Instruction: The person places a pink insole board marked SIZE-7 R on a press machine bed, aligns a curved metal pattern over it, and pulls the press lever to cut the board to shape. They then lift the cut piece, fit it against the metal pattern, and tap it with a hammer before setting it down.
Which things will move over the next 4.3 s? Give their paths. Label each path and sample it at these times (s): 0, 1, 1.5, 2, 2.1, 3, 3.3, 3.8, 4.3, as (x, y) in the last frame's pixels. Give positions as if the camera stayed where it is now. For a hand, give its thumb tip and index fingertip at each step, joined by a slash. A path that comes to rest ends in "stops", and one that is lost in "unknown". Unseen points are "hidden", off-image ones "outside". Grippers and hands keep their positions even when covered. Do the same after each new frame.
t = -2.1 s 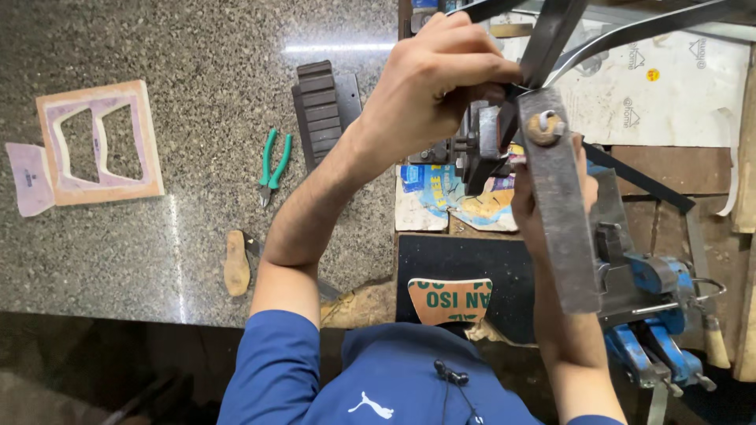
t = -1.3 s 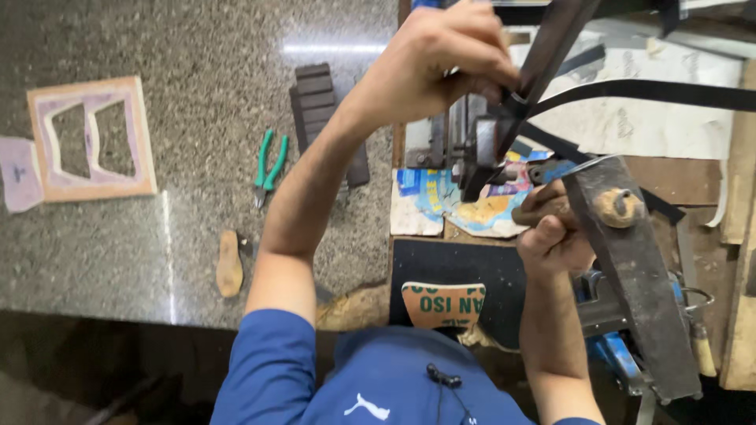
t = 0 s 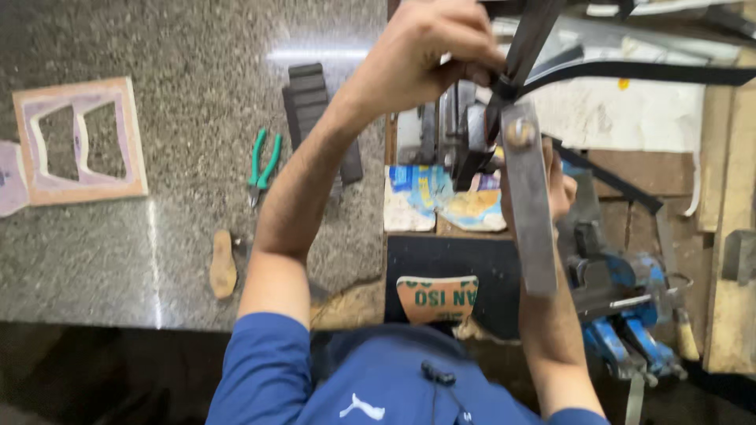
wooden-handled hammer: (526, 159) (511, 301) (520, 283) (505, 301) stops
curved steel strip pattern: (510, 90) (499, 174) (516, 164) (391, 198) (396, 204) (411, 222) (449, 235) (469, 254) (470, 260)
pink board marked SIZE-7 R: (437, 299) (437, 299) (437, 299) (439, 295) (431, 294) (440, 341) (432, 381) (433, 389) (446, 382)
left hand: (480, 68)/(508, 63) (465, 182)/(486, 164) (495, 179)/(509, 163) (378, 190)/(391, 170) (385, 197)/(400, 181) (399, 214)/(415, 204) (433, 233)/(452, 218) (451, 264)/(476, 244) (451, 270)/(476, 252)
right hand: (510, 161)/(542, 145) (501, 270)/(510, 245) (509, 239)/(513, 221) (448, 287)/(446, 242) (459, 273)/(456, 230) (493, 307)/(490, 267) (517, 304)/(514, 278) (515, 302)/(510, 286) (517, 311)/(517, 296)

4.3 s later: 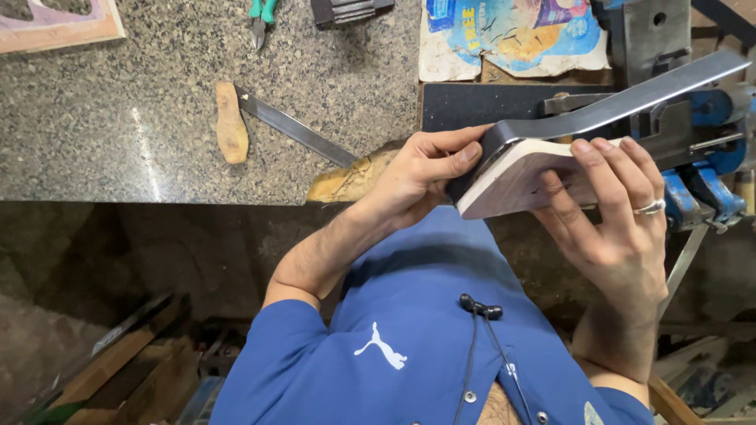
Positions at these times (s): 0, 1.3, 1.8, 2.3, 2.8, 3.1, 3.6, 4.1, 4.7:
curved steel strip pattern: (491, 139) (446, 139) (450, 149) (445, 171) (459, 195) (450, 207) (435, 179) (447, 200) (438, 232)
pink board marked SIZE-7 R: (537, 177) (518, 162) (516, 172) (491, 184) (513, 198) (506, 199) (477, 164) (497, 178) (503, 187)
left hand: (471, 150)/(498, 131) (436, 156)/(452, 119) (441, 160)/(463, 120) (429, 176)/(457, 149) (439, 198)/(466, 183) (446, 227)/(459, 203) (430, 194)/(429, 189) (421, 188)/(462, 145) (403, 212)/(450, 177)
right hand: (542, 192)/(548, 169) (558, 193)/(559, 169) (539, 242)/(572, 194) (522, 240)/(547, 203) (552, 215)/(575, 185) (490, 199)/(512, 165) (463, 168)/(479, 137) (469, 225)/(484, 195) (459, 258)/(471, 227)

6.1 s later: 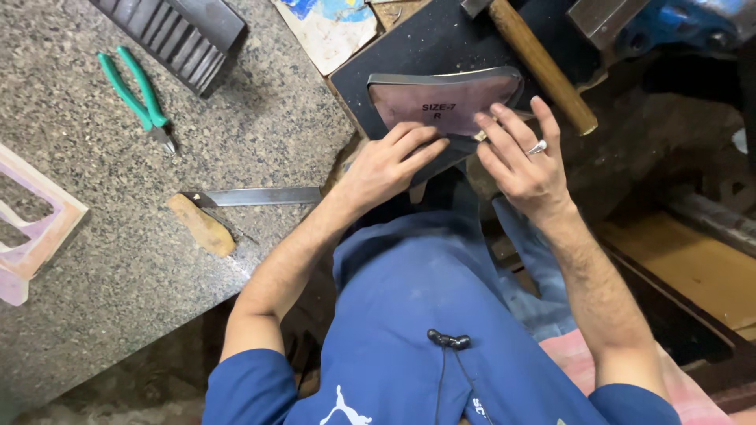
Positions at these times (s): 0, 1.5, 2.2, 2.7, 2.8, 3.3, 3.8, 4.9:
curved steel strip pattern: (431, 80) outside outside outside outside outside outside outside
long steel press lever: hidden (726, 85) (653, 132) (691, 162) (689, 169) (670, 157) (670, 150) (727, 49)
left hand: (410, 162)/(440, 139) outside outside outside outside outside outside (445, 24)/outside
right hand: (484, 143)/(487, 144) (700, 133)/outside (658, 175)/(681, 185) (724, 216)/(750, 221) (720, 218)/(748, 225) (680, 193)/(707, 200) (682, 188)/(706, 195) (696, 38)/(726, 9)

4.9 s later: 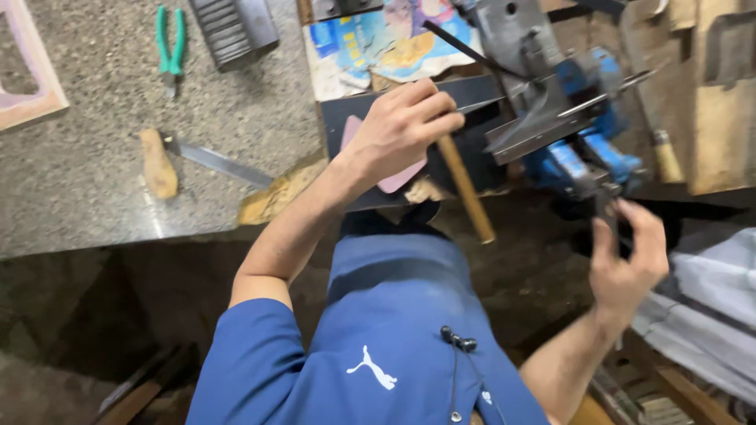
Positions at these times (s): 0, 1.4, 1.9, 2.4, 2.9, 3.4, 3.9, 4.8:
curved steel strip pattern: (478, 77) (385, 177) (382, 185) (397, 182) (402, 186) (417, 186) (406, 180) (438, 228)
pink board marked SIZE-7 R: (380, 159) (380, 159) (410, 164) (333, 165) (369, 166) (371, 166) (383, 200) (442, 251)
long steel press lever: (612, 230) (572, 275) stops
left hand: (439, 128)/(461, 117) (341, 145)/(357, 145) (332, 150)/(346, 151) (388, 162)/(407, 136) (394, 160)/(416, 145) (409, 166)/(431, 142) (399, 175)/(420, 166) (408, 266)/(420, 233)
right hand: (600, 217)/(620, 207) (441, 174)/(472, 137) (450, 175)/(493, 121) (404, 194)/(438, 127) (418, 202)/(455, 138) (421, 205)/(464, 138) (430, 214)/(476, 156) (506, 261)/(532, 224)

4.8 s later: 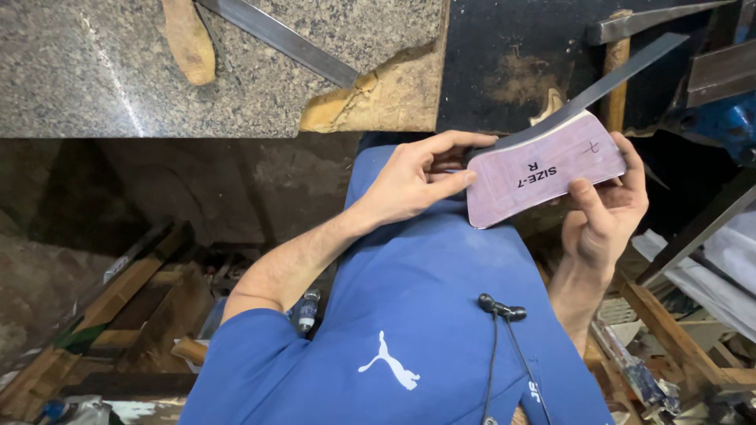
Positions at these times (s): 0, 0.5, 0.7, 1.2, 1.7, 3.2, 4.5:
wooden-handled hammer: (615, 89) (615, 89) (615, 89) (615, 89) (615, 89) (605, 62) outside
curved steel strip pattern: (520, 136) (525, 138) (513, 142) (508, 122) (498, 100) (500, 83) outside
pink board marked SIZE-7 R: (541, 171) (528, 180) (525, 179) (517, 164) (542, 115) (534, 77) (534, 77)
left hand: (472, 177)/(492, 138) (465, 180)/(498, 145) (479, 173)/(498, 141) (472, 140)/(491, 122) (495, 122)/(507, 103) (482, 67)/(501, 55) outside
right hand: (575, 181)/(613, 141) (563, 194)/(597, 145) (558, 191)/(597, 137) (552, 175)/(565, 138) (559, 127)/(547, 92) (584, 74)/(604, 49) (539, 31)/(542, 32)

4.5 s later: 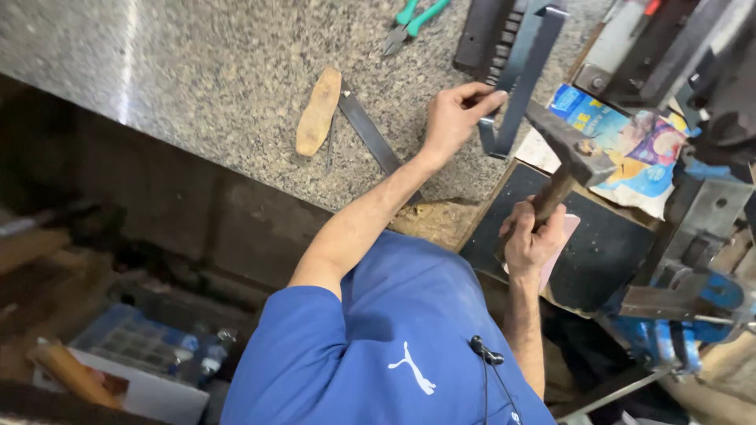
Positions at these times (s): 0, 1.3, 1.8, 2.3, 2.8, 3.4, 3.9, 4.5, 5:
wooden-handled hammer: (555, 191) (571, 187) (609, 276) (624, 286) stops
curved steel strip pattern: (514, 92) (558, 107) (511, 200) (470, 168) (462, 179) (489, 179) (476, 184) (477, 199) (463, 258)
pink board marked SIZE-7 R: (555, 248) (555, 248) (555, 248) (567, 238) (612, 273) (674, 280) (620, 278) (596, 258) (544, 266)
left hand: (503, 94)/(500, 91) (531, 121)/(527, 117) (497, 147)/(511, 123) (467, 154)/(481, 136) (450, 156)/(466, 147) (474, 190)/(490, 174) (472, 192)/(493, 162) (473, 211)/(492, 169) (431, 246)/(492, 200)
right hand: (531, 202)/(531, 202) (569, 206)/(568, 206) (591, 283)/(615, 288) (493, 219)/(553, 212) (509, 243)/(550, 214) (478, 207)/(563, 195) (450, 227)/(535, 208) (448, 243)/(539, 230) (452, 282)/(507, 249)

